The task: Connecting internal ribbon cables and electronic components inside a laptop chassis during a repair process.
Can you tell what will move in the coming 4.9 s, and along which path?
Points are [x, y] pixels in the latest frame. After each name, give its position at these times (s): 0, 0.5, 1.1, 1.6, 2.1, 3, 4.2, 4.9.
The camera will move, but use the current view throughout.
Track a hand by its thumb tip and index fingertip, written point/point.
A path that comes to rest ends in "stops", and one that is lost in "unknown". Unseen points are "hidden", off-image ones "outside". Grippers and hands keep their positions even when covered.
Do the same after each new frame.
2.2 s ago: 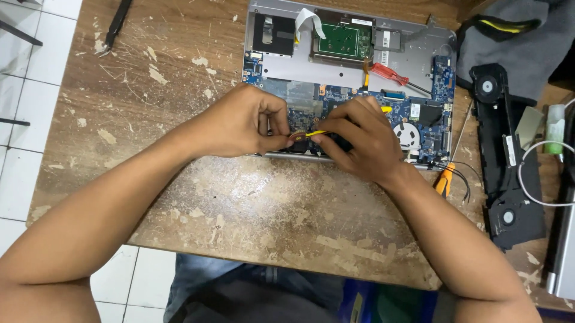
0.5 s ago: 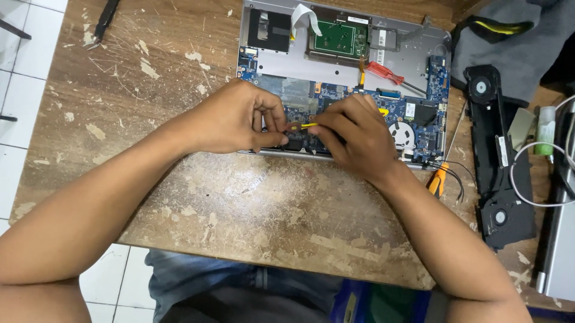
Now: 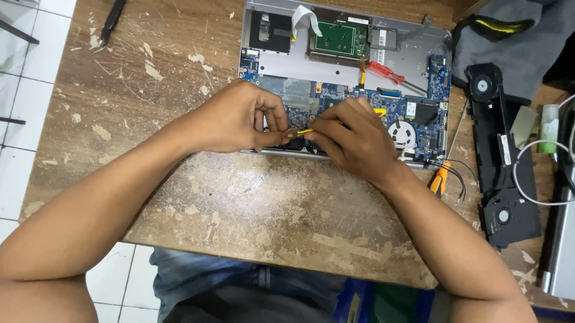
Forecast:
small yellow-handled brush: [379, 112] [378, 111] [376, 109] [377, 110] [378, 108] [371, 109] [365, 116] [364, 116]
right hand: [307, 130]/[311, 129] [306, 135]/[312, 134] [308, 139]/[313, 138] [307, 134]/[312, 134] [308, 131]/[309, 129] [297, 139]/[300, 140] [288, 136]/[289, 136] [289, 136]/[290, 136]

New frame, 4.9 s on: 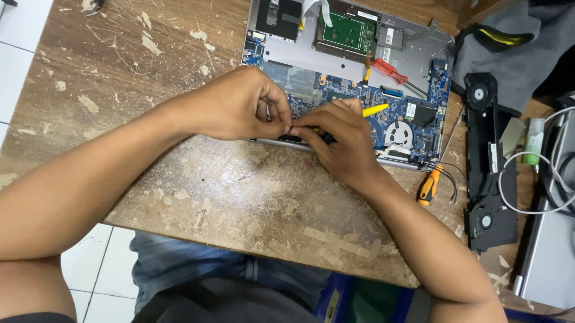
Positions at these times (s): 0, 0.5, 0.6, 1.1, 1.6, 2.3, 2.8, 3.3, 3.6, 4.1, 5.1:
left hand: [285, 131]/[289, 134] [286, 128]/[290, 129] [286, 127]/[292, 129] [286, 129]/[293, 132] [284, 127]/[298, 124] [285, 132]/[298, 109] [282, 134]/[293, 120] [285, 134]/[295, 124] [288, 136]/[296, 130] [284, 132]/[291, 132] [283, 144]/[286, 137]

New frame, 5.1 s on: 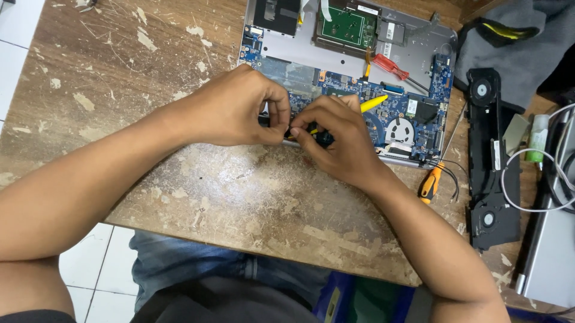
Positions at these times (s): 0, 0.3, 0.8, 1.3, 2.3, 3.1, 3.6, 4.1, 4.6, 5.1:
left hand: [281, 142]/[284, 135] [283, 139]/[286, 135] [282, 133]/[291, 130] [279, 136]/[285, 137] [281, 138]/[287, 137] [281, 133]/[286, 137] [282, 136]/[287, 137] [279, 124]/[282, 124] [280, 119]/[282, 119] [282, 131]/[285, 132]
right hand: [291, 132]/[293, 127] [294, 131]/[295, 129] [292, 131]/[295, 127] [288, 133]/[297, 128] [289, 133]/[298, 130] [288, 131]/[298, 128] [289, 132]/[300, 127] [314, 132]/[311, 123] [309, 132]/[307, 126] [305, 128]/[304, 123]

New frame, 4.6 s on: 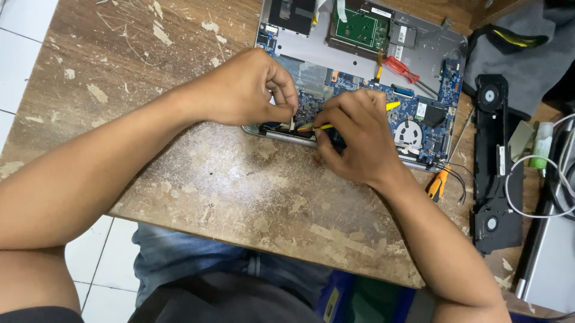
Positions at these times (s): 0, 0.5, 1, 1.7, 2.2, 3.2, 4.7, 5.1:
left hand: [294, 118]/[296, 118] [295, 129]/[298, 130] [294, 129]/[297, 130] [295, 128]/[297, 130] [295, 128]/[297, 131] [290, 130]/[296, 127] stops

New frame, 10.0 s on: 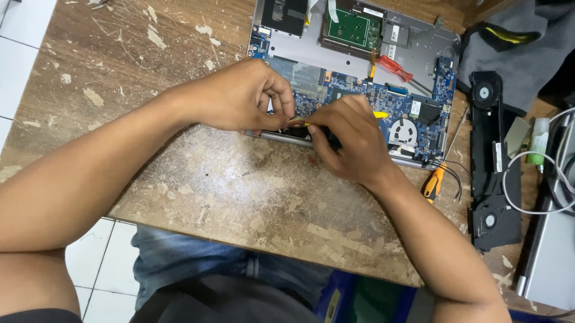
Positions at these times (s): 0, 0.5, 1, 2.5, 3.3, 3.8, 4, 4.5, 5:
right hand: [312, 124]/[310, 122] [315, 127]/[312, 126] [313, 124]/[311, 122] [318, 130]/[314, 129] [325, 132]/[320, 129] [319, 130]/[319, 129] [313, 127]/[313, 128] stops

